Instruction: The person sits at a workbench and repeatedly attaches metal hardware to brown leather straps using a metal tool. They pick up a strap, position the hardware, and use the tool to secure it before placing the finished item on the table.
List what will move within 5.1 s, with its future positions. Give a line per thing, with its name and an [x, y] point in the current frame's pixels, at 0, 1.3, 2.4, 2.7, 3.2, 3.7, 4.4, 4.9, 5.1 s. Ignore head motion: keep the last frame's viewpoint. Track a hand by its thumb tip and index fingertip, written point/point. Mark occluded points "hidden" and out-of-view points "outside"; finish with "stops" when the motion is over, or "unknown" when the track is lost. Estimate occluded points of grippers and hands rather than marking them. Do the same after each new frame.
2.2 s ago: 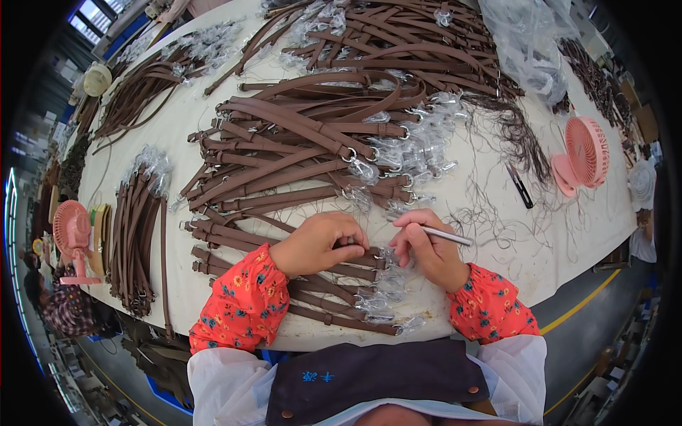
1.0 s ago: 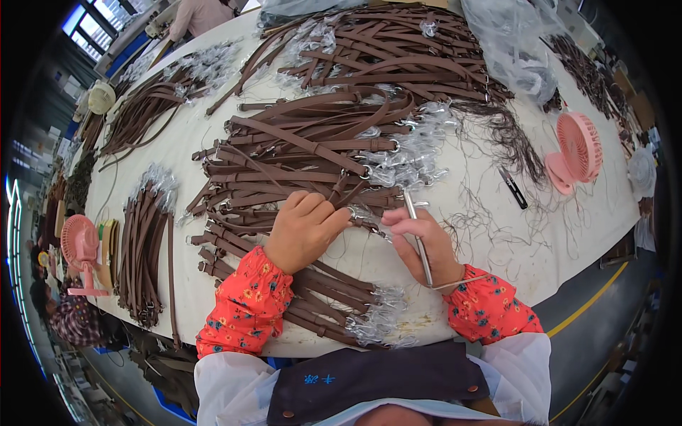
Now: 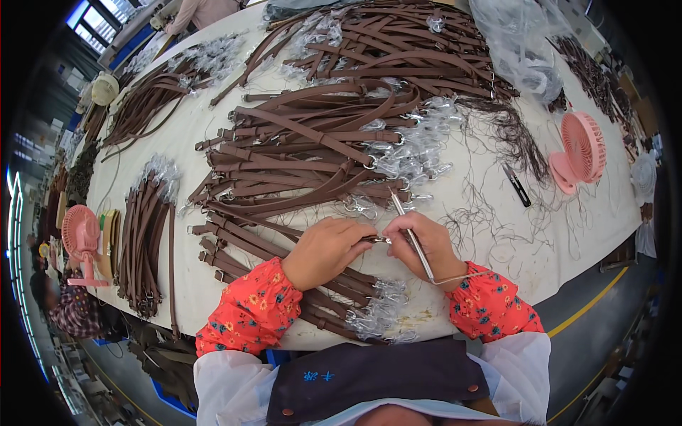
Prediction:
silver pen-shaped metal tool: [412, 235] [404, 249] [406, 247] [408, 243] [432, 229] [430, 218] [418, 233] stops
left hand: [365, 248]/[371, 234] [334, 408]/[351, 413] [328, 400]/[368, 395] [361, 379]/[383, 375] [359, 261]/[367, 242] [358, 257]/[375, 253] [359, 244]/[359, 240] [360, 251]/[361, 248] [361, 263]/[360, 249]
right hand: [391, 239]/[390, 229] [395, 249]/[384, 243] [396, 256]/[385, 244] [395, 244]/[385, 235] [412, 222]/[400, 208] [415, 215]/[400, 212] [395, 236]/[387, 245] [395, 237]/[387, 244] [398, 232]/[389, 239]

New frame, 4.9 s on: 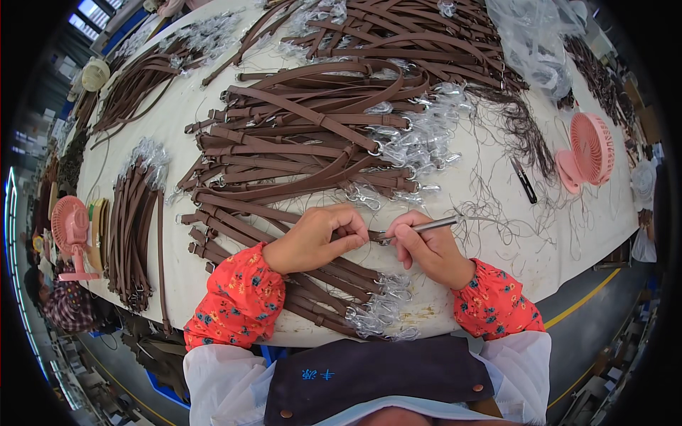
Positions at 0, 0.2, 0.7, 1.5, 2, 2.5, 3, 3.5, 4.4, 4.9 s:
silver pen-shaped metal tool: [422, 227] [426, 225] [424, 224] [421, 225] [426, 222] [431, 220] [434, 217] [433, 217] [423, 224] [424, 222]
left hand: [360, 244]/[361, 239] [362, 256]/[361, 242] [362, 243]/[359, 234] [360, 243]/[356, 237] [367, 249]/[363, 238] [359, 245]/[353, 234] [358, 236]/[361, 228] [362, 241]/[364, 230] [362, 236]/[359, 226] [361, 231]/[357, 224]
right hand: [399, 230]/[390, 237] [403, 225]/[393, 232] [401, 226]/[391, 231] [400, 227]/[390, 232] [406, 221]/[393, 224] [412, 217]/[398, 214] [419, 213]/[401, 213] [419, 212]/[401, 217] [402, 225]/[391, 231] [404, 223]/[392, 229]

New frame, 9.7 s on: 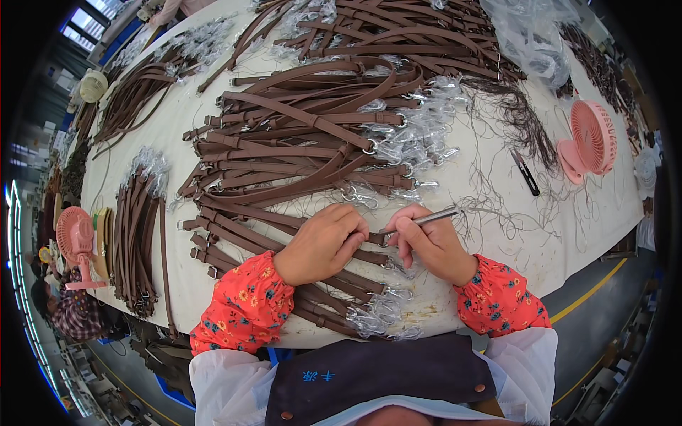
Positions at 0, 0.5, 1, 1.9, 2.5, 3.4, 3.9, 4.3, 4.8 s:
silver pen-shaped metal tool: [422, 219] [421, 231] [433, 221] [434, 224] [416, 236] [437, 214] [418, 234] stops
brown leather strap with clasp: [290, 222] [278, 246] [288, 233] [288, 233] [288, 233] hidden hidden hidden hidden
brown leather strap with clasp: hidden hidden hidden [333, 230] [322, 230] stops
left hand: [359, 239]/[360, 234] [353, 266]/[354, 260] [308, 200]/[311, 192] [340, 241]/[341, 223] [341, 237]/[346, 220] [363, 250]/[369, 238] [352, 233]/[351, 231] stops
right hand: [400, 222]/[392, 231] [402, 230]/[387, 226] [401, 225]/[408, 211] [411, 228]/[413, 218] [406, 244]/[411, 237] [419, 212]/[406, 204] [395, 239]/[382, 243] stops

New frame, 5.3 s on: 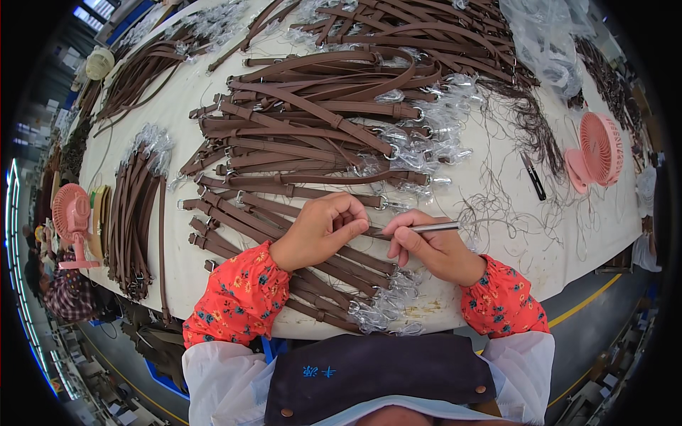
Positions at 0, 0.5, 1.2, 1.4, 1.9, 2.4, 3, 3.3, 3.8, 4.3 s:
silver pen-shaped metal tool: [420, 228] [430, 229] [417, 234] [415, 236] [414, 236] [414, 235] [415, 234] [435, 222] [448, 204] [444, 214]
left hand: [364, 226]/[360, 224] [341, 193]/[340, 193] [335, 211]/[338, 203] [340, 214]/[342, 205] [342, 214]/[343, 204] [340, 215]/[343, 205] [344, 227]/[348, 212] [350, 234]/[350, 222] [327, 229]/[330, 216] [338, 231]/[338, 217]

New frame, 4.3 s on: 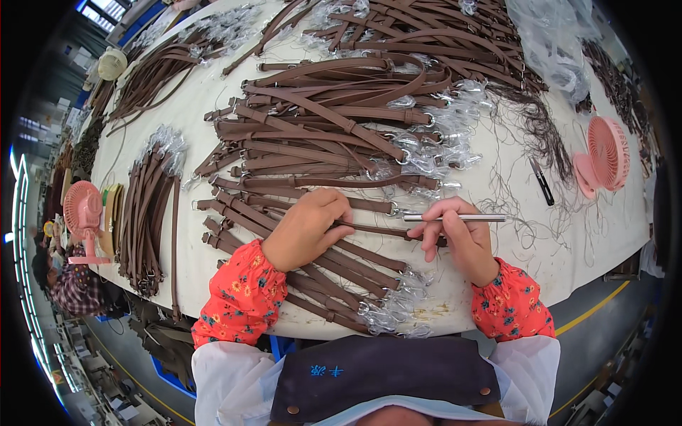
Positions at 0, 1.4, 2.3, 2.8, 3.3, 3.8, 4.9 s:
silver pen-shaped metal tool: [454, 217] [435, 225] [432, 228] [429, 228] [429, 229] [428, 228] [468, 216]
brown leather strap with clasp: [335, 223] [335, 221] [336, 220] [335, 220] [335, 220] [335, 221] [321, 218]
left hand: [350, 233]/[351, 219] [369, 217]/[367, 216] [340, 187]/[345, 173] [349, 195]/[351, 178] [350, 195]/[352, 179] [353, 200]/[355, 184] [390, 250]/[398, 235]
right hand: [448, 214]/[426, 217] [420, 226]/[404, 229] [416, 230]/[399, 231] [413, 233]/[397, 231] [414, 231]/[397, 231] [413, 231]/[397, 230] [456, 216]/[441, 206]

